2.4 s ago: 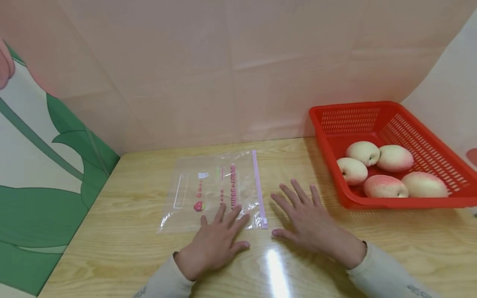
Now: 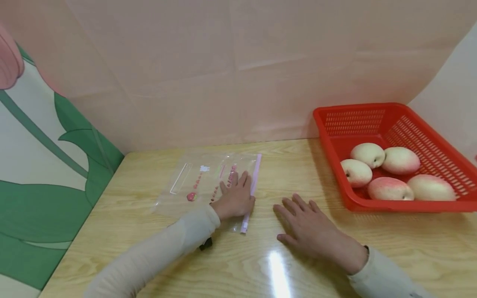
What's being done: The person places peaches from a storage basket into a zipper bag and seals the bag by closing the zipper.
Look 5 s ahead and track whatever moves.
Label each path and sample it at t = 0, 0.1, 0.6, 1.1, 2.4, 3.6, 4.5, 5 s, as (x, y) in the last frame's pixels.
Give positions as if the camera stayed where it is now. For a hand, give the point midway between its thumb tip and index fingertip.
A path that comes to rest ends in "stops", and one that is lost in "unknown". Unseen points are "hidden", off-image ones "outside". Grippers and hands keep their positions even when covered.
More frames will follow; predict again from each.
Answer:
clear zipper bag with pink seal: (210, 189) (210, 189) (211, 186) (210, 184) (219, 187) (226, 179) (229, 180) (235, 177)
left hand: (261, 185) (260, 186) (255, 191) (252, 185) (258, 179) (249, 166) (245, 160) (246, 162)
right hand: (285, 222) (285, 222) (285, 216) (277, 202) (268, 188) (277, 182) (276, 183) (280, 181)

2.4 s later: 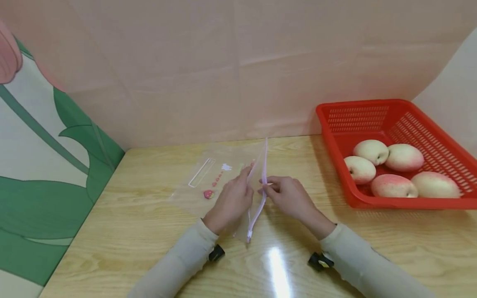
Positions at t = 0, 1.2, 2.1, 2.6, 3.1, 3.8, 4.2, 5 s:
clear zipper bag with pink seal: (221, 184) (229, 176) (231, 177) (237, 174) (242, 180) (236, 182) (239, 184) (246, 189)
left hand: (260, 176) (252, 163) (249, 157) (249, 159) (251, 161) (262, 170) (265, 175) (266, 180)
right hand: (270, 186) (280, 179) (278, 181) (283, 178) (292, 176) (286, 177) (293, 178) (301, 172)

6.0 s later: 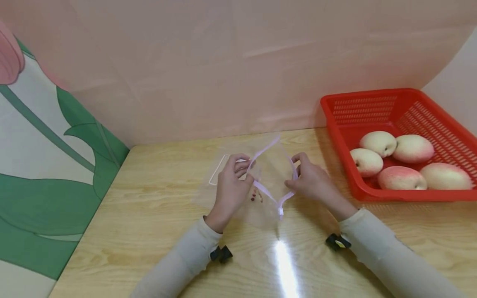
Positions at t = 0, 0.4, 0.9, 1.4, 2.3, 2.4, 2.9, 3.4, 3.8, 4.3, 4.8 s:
left hand: (260, 168) (263, 165) (269, 171) stops
right hand: (298, 172) (299, 169) (296, 175) (297, 168) (360, 154) (363, 155) (368, 161) (366, 161) (370, 166) (374, 165) (374, 164)

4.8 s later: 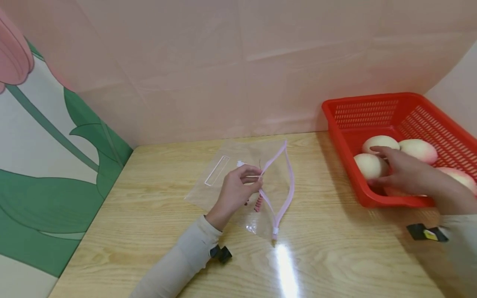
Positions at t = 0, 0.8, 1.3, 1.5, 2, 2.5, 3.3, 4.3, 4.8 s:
pale pink peach: (370, 167) (370, 166) (371, 165) (370, 165) (371, 164) (372, 162) (374, 155) (375, 153) (358, 159)
right hand: (377, 168) (375, 164) (376, 165) (375, 164) (373, 163) (376, 158) (382, 153) (382, 148) (363, 158)

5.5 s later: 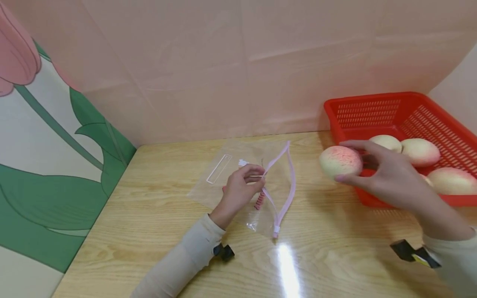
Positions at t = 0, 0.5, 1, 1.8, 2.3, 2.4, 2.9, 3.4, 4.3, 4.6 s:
pale pink peach: (341, 163) (309, 176) (293, 178) (287, 177) (285, 178) (285, 177) (285, 187) stops
right hand: (347, 163) (315, 177) (301, 175) (293, 175) (292, 177) (293, 176) (293, 186) stops

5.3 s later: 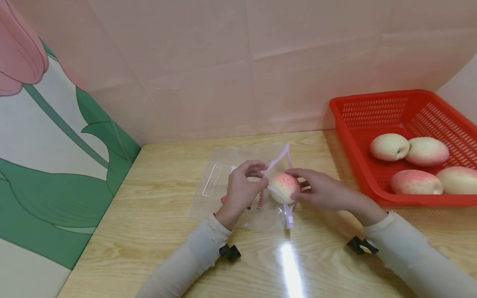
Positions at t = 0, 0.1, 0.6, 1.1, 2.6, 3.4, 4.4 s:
pale pink peach: (284, 188) (283, 189) (271, 192) (268, 193) (260, 190) stops
left hand: (276, 173) (277, 174) (278, 173) (277, 172) (272, 171) (268, 167) (273, 170)
right hand: (296, 186) (296, 187) (288, 188) (291, 195) (292, 218) (306, 208) (389, 160)

